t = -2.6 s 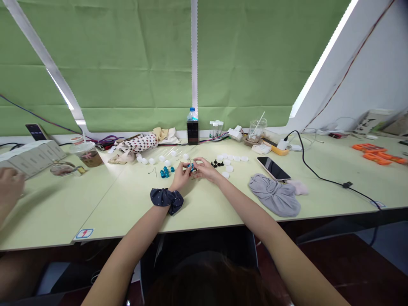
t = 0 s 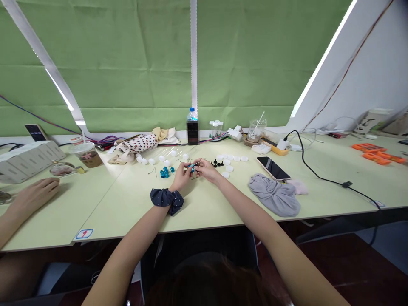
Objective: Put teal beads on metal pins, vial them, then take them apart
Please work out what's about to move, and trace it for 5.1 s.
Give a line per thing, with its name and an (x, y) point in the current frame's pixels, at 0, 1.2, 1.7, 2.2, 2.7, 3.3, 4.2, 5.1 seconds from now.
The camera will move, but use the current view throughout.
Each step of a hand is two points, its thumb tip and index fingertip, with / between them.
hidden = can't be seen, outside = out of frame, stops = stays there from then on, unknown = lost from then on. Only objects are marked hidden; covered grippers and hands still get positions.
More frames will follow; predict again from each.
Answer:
teal bead: (193, 168) (192, 170) (192, 170) (193, 169) (183, 169) hidden hidden hidden
left hand: (193, 166)/(192, 166) (193, 166)/(191, 166) (193, 165)/(193, 166) (192, 164)/(194, 166) (183, 160)/(182, 170) (179, 172)/(176, 172) (174, 177)/(174, 167) (186, 191)/(186, 176)
right hand: (193, 167)/(195, 164) (193, 166)/(194, 164) (194, 169)/(195, 165) (193, 165)/(195, 168) (190, 172)/(192, 173) (213, 159)/(211, 160) (216, 162)/(215, 159) (196, 193)/(193, 180)

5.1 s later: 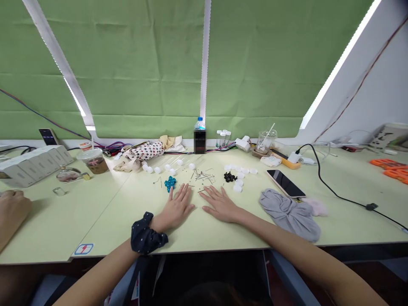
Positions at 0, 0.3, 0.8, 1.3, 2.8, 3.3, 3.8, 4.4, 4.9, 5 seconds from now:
metal pin: (161, 183) (161, 183) (161, 183) (161, 183) (161, 183) (161, 183) (161, 183) (161, 183) (167, 202) (167, 204)
left hand: (193, 205)/(193, 188) (198, 213)/(198, 192) (202, 180)/(191, 170) (200, 174)/(192, 166) (130, 283)/(128, 254) (141, 250)/(140, 239) (167, 191)/(168, 184) (154, 199)/(158, 196) (158, 204)/(158, 202) (159, 208)/(157, 209)
right hand: (204, 208)/(200, 192) (208, 212)/(204, 193) (204, 176)/(208, 167) (202, 171)/(202, 166) unknown

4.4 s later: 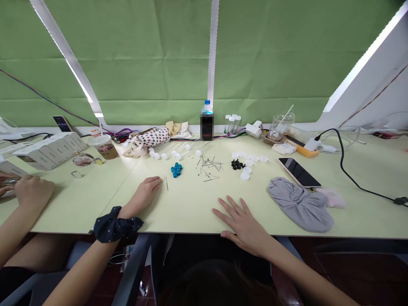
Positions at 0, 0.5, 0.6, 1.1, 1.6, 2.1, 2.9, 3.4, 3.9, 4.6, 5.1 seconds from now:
metal pin: (167, 183) (169, 187) (169, 188) (190, 199) (213, 192) (213, 192) (213, 192) (213, 192) (213, 192) (221, 198) (213, 182)
teal bead: hidden hidden hidden hidden hidden (176, 175) (201, 191) (203, 191) (204, 192) (201, 191) (199, 190)
left hand: (160, 184)/(164, 181) (164, 188)/(164, 186) (164, 193)/(163, 193) (186, 198)/(187, 201) (190, 184)/(190, 180) (177, 179)/(178, 176) (206, 194)/(204, 190) (207, 194)/(205, 191) (208, 195)/(206, 192) (213, 199)/(216, 199) (203, 183)/(205, 185)
right hand: (223, 234)/(214, 211) (217, 225)/(212, 208) (216, 223)/(212, 207) (215, 205)/(212, 201) (217, 192)/(213, 193) (223, 186)/(223, 190) (219, 183)/(219, 186) (220, 184)/(220, 187) (220, 185)/(219, 187) (217, 187)/(217, 189) (222, 179)/(219, 177)

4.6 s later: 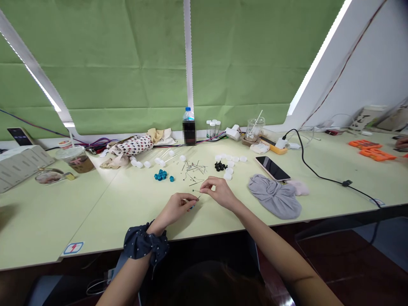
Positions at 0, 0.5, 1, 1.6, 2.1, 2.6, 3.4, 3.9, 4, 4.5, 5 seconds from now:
metal pin: (198, 198) (192, 183) hidden hidden hidden hidden hidden hidden hidden hidden hidden
teal bead: (186, 196) (184, 195) (172, 185) stops
left hand: (197, 202)/(201, 202) (187, 188)/(189, 189) (170, 181)/(173, 178) stops
right hand: (200, 190)/(201, 192) (206, 182)/(203, 180) (198, 181)/(194, 181) (193, 179)/(191, 180) (193, 166)/(191, 167) (188, 171)/(188, 171) (192, 158)/(194, 162) (198, 175)/(196, 177) (197, 178)/(195, 180) unknown

